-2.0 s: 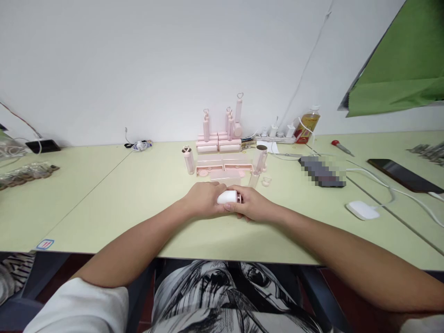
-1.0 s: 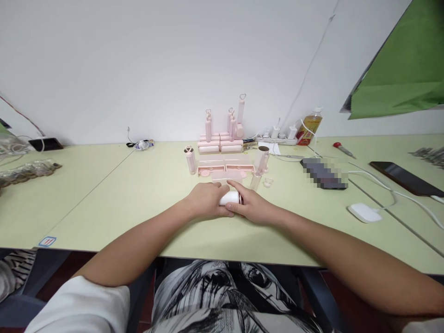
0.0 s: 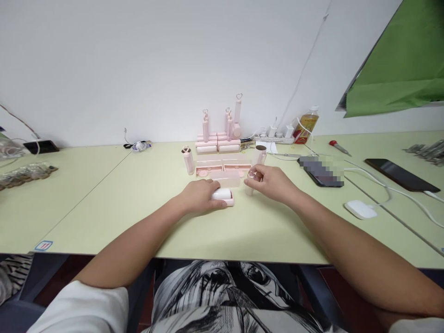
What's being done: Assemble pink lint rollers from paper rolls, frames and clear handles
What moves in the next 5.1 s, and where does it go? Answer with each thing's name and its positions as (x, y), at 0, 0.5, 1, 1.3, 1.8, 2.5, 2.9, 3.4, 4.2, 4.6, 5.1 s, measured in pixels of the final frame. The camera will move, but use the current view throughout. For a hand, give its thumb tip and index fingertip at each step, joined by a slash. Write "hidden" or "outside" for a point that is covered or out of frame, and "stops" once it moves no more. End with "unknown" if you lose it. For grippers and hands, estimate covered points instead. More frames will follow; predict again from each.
clear handle tube: (250, 183) (234, 185) (231, 189) (226, 181) (226, 183) (227, 193) (228, 197) (227, 198) (228, 196) (229, 189) (229, 180)
pink heart-loop cap: hidden hidden hidden (259, 181) (246, 180) (246, 192) (241, 196) (240, 199) (236, 197) hidden hidden
left hand: (229, 205)/(217, 194) (230, 200)/(226, 184) (221, 187)/(216, 183) (213, 182)/(205, 178) (213, 184)/(207, 181) (229, 198)/(223, 193) (231, 205)/(219, 199) (230, 206)/(218, 201) (232, 206)/(220, 197) (234, 206)/(227, 195) (224, 192)/(222, 173)
right hand: (246, 180)/(251, 179) (237, 194)/(244, 196) (254, 174)/(256, 173) (258, 181)/(263, 183) (244, 176)/(248, 181) (241, 191)/(250, 205) (234, 197)/(246, 207) (233, 197)/(245, 209) (230, 187)/(243, 206) (230, 201)/(233, 206) (242, 179)/(244, 185)

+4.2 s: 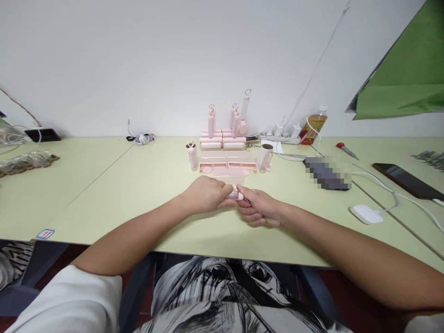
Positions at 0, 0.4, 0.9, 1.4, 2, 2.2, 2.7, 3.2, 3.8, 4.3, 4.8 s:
white paper roll: hidden hidden (223, 190) (220, 196) (207, 170) (209, 172) (210, 173) (211, 173) (218, 177) (210, 201) (217, 178)
pink roller frame: (225, 202) (224, 201) (222, 200) (222, 205) (215, 174) (217, 175) (218, 178) (219, 178) (223, 186) (220, 205) (224, 184)
clear handle tube: (232, 194) (233, 187) (234, 178) (234, 176) (236, 179) (237, 179) (235, 183) (234, 183) (234, 194) (235, 210) (237, 194)
translucent roller cover: (229, 177) (229, 177) hidden hidden hidden hidden hidden hidden hidden (227, 176) (218, 154)
left hand: (236, 204)/(224, 195) (238, 204)/(232, 193) (228, 190)/(227, 171) (224, 209)/(217, 198) (215, 166)/(216, 169) (218, 171)/(217, 169) (220, 174)/(218, 169) (221, 173)/(218, 169) (227, 178)/(225, 173) (218, 182)/(220, 164) (210, 164)/(207, 164)
right hand: (234, 185)/(247, 205) (236, 199)/(237, 204) (248, 178)/(249, 183) (251, 178)/(249, 179) (251, 181)/(248, 181) (248, 182)/(245, 182) (242, 185)/(237, 187) (241, 185)/(239, 193) (234, 197)/(235, 201) (237, 219)/(241, 218) (234, 201)/(239, 201)

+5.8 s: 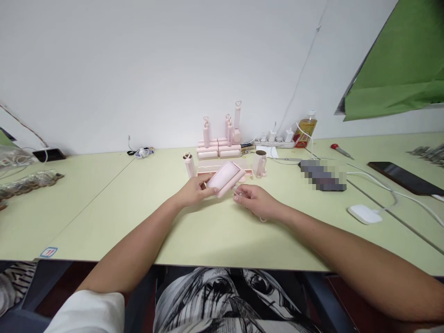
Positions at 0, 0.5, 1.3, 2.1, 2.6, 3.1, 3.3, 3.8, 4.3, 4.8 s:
white paper roll: hidden hidden (205, 170) (210, 175) (166, 134) hidden hidden hidden hidden hidden
pink roller frame: (230, 184) (232, 185) (211, 177) (210, 181) (164, 126) (183, 147) (183, 145) (187, 142) stops
clear handle tube: (240, 194) (248, 206) (232, 192) (230, 178) (153, 104) (184, 133) (181, 133) (185, 130) stops
pink heart-loop cap: (262, 217) (269, 232) hidden (250, 178) (138, 76) (184, 120) (179, 121) (184, 118) stops
translucent roller cover: (223, 177) (229, 173) (197, 165) (179, 147) (168, 136) hidden hidden hidden hidden hidden
left hand: (219, 190)/(221, 180) (217, 189)/(217, 169) (191, 181)/(190, 161) (207, 190)/(203, 175) (167, 140)/(158, 136) (181, 151)/(175, 150) (182, 152)/(176, 152) (189, 148)/(178, 149) unknown
right hand: (233, 198)/(239, 201) (242, 184)/(230, 204) (235, 207)/(226, 199) (249, 176)/(224, 191) (235, 193)/(222, 193) (229, 202)/(221, 201) (229, 205)/(221, 205) (229, 207)/(221, 209) (226, 211)/(220, 209) (226, 207)/(221, 204)

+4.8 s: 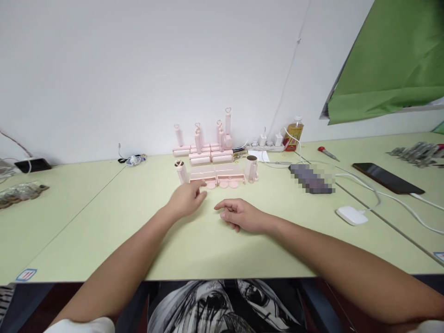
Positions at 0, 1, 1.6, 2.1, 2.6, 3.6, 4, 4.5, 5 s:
white paper roll: (250, 167) (250, 167) (250, 167) (252, 168) (257, 170) (243, 176) (210, 198) (207, 190) (207, 189)
left hand: (203, 191)/(204, 184) (208, 205)/(208, 197) (208, 206)/(208, 197) (208, 205)/(208, 197) (208, 205)/(208, 197) (216, 205)/(217, 187) (219, 206)/(217, 190) (213, 199)/(206, 174) (212, 197)/(205, 180)
right hand: (219, 216)/(215, 212) (235, 192)/(233, 189) (248, 176)/(248, 160) (252, 168)/(255, 153) (268, 166)/(259, 161) (255, 176)/(260, 175) (232, 201)/(225, 192) (240, 192)/(238, 191) (231, 200)/(226, 193)

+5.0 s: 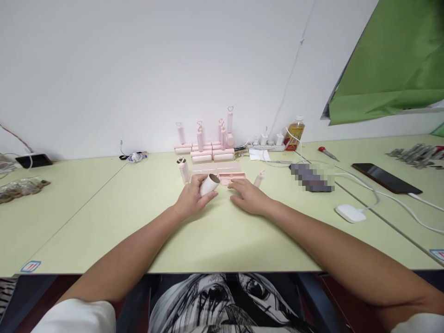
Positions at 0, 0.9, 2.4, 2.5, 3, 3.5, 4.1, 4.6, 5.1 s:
white paper roll: (209, 185) (212, 193) (216, 198) (216, 199) (214, 193) (210, 193) (210, 192) (210, 192) (208, 189)
pink round end cap: (234, 186) (232, 193) (225, 195) (225, 195) (222, 187) (215, 188) (215, 188) (214, 188) (212, 185)
pink round end cap: (225, 182) (225, 182) (225, 182) (225, 182) hidden hidden hidden (230, 191) (233, 196)
left hand: (214, 193)/(207, 177) (217, 202)/(219, 180) (222, 209)/(224, 190) (222, 209)/(225, 190) (220, 201)/(221, 180) (219, 198)/(219, 178) (218, 197)/(217, 180) (217, 197)/(217, 181) (216, 193)/(212, 181)
right hand: (232, 197)/(227, 190) (234, 198)/(229, 192) (225, 198)/(231, 200) (225, 199)/(230, 200) (226, 198)/(228, 194) (226, 204)/(220, 183) (225, 200)/(223, 190) (229, 196)/(226, 189) (230, 199)/(228, 197)

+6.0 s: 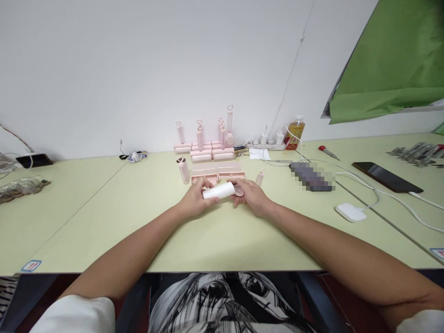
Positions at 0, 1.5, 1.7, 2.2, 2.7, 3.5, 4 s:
white paper roll: (219, 191) (224, 200) (221, 193) (218, 190) (217, 196) (215, 198) (206, 187)
pink round end cap: (239, 191) (233, 194) (231, 186) (228, 183) (225, 189) (223, 194) (211, 173)
pink roller frame: (232, 176) (232, 176) (232, 176) (232, 176) (232, 176) (235, 181) (234, 202)
left hand: (219, 200)/(208, 190) (230, 209)/(228, 195) (225, 204)/(223, 190) (223, 200)/(220, 188) (220, 209)/(224, 181) (216, 210)/(221, 187) (211, 187)/(208, 172)
right hand: (234, 180)/(226, 182) (231, 184)/(223, 180) (239, 179)/(228, 174) (233, 195)/(231, 168) (234, 208)/(222, 175) (244, 181)/(244, 182) (238, 186)/(231, 185)

